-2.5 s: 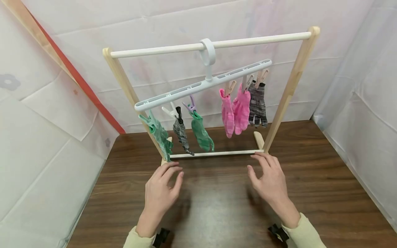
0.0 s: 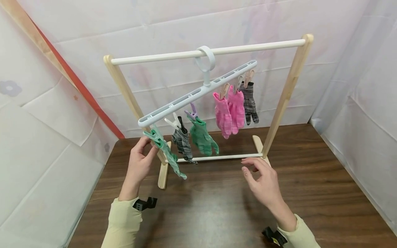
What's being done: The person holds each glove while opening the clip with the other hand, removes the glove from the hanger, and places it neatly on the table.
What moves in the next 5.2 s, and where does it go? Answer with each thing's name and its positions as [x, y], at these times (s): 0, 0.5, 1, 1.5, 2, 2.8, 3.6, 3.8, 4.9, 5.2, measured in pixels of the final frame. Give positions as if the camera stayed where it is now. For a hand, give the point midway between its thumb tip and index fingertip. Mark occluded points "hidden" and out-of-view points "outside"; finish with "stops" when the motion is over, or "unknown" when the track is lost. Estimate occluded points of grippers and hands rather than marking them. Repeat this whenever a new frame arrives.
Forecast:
light green knit glove: [168, 154] [168, 159] [168, 157] [168, 154] [169, 155] [165, 156] [161, 160] [159, 160] [162, 160] [162, 163]
left hand: [153, 141] [154, 140] [154, 140] [152, 140] [152, 142] [154, 146] [153, 147] [151, 147] [151, 148] [152, 151]
right hand: [238, 165] [237, 165] [221, 165] [200, 161] [184, 152] [155, 143] [147, 136] [144, 135] stops

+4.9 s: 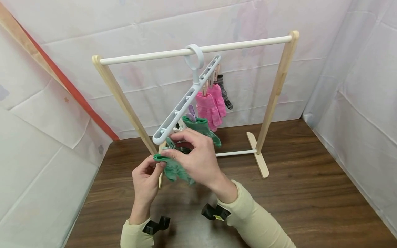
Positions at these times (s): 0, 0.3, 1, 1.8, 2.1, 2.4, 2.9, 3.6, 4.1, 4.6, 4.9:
light green knit glove: [173, 169] [167, 174] [169, 186] hidden hidden hidden [159, 188] [153, 186] [154, 191] [154, 196] [155, 195]
left hand: [158, 161] [159, 163] [148, 169] [143, 174] [139, 176] [136, 178] [132, 179] [134, 181] [136, 182] [136, 185] [136, 186]

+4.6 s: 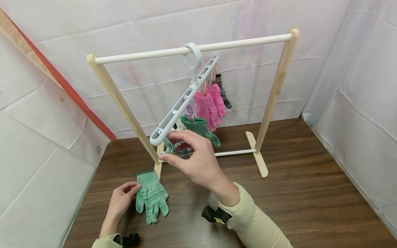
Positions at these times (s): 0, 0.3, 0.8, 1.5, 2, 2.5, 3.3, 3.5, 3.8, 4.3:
light green knit glove: [151, 196] [152, 196] [142, 193] stops
gray and black striped glove: [184, 152] [184, 152] [184, 152] [184, 152] [184, 152] [184, 152] [184, 152] [189, 161] stops
left hand: [134, 185] [134, 186] [132, 185] [139, 177] [145, 168] [156, 156] [167, 150] [171, 150] [175, 152] [179, 151]
right hand: [157, 148] [158, 147] [157, 148] [164, 147] [176, 137] [180, 130] [175, 131] [174, 131] stops

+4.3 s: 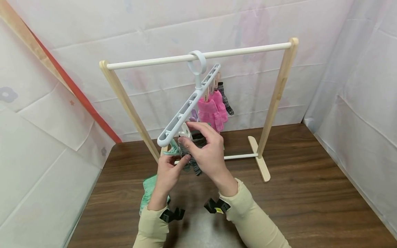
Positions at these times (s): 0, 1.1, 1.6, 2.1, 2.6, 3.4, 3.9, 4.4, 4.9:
gray and black striped glove: [192, 160] [189, 160] [190, 163] [189, 166] [187, 168] [185, 170] [184, 174] [183, 178] [181, 181]
left hand: [183, 151] [182, 150] [181, 157] [178, 163] [176, 163] [174, 166] [173, 169] [172, 174] [167, 179]

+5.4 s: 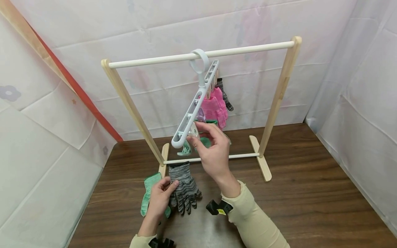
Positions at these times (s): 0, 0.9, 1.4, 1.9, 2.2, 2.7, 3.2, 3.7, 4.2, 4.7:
gray and black striped glove: [184, 187] [184, 193] [184, 195] [184, 197] stops
left hand: [169, 184] [172, 184] [169, 182] [167, 183] [167, 185] [166, 186] [162, 179] [165, 166] [172, 154] [178, 144]
right hand: [185, 130] [185, 131] [186, 131] [186, 130] [186, 132] [187, 131] [193, 131] [206, 126] [207, 119] [198, 117]

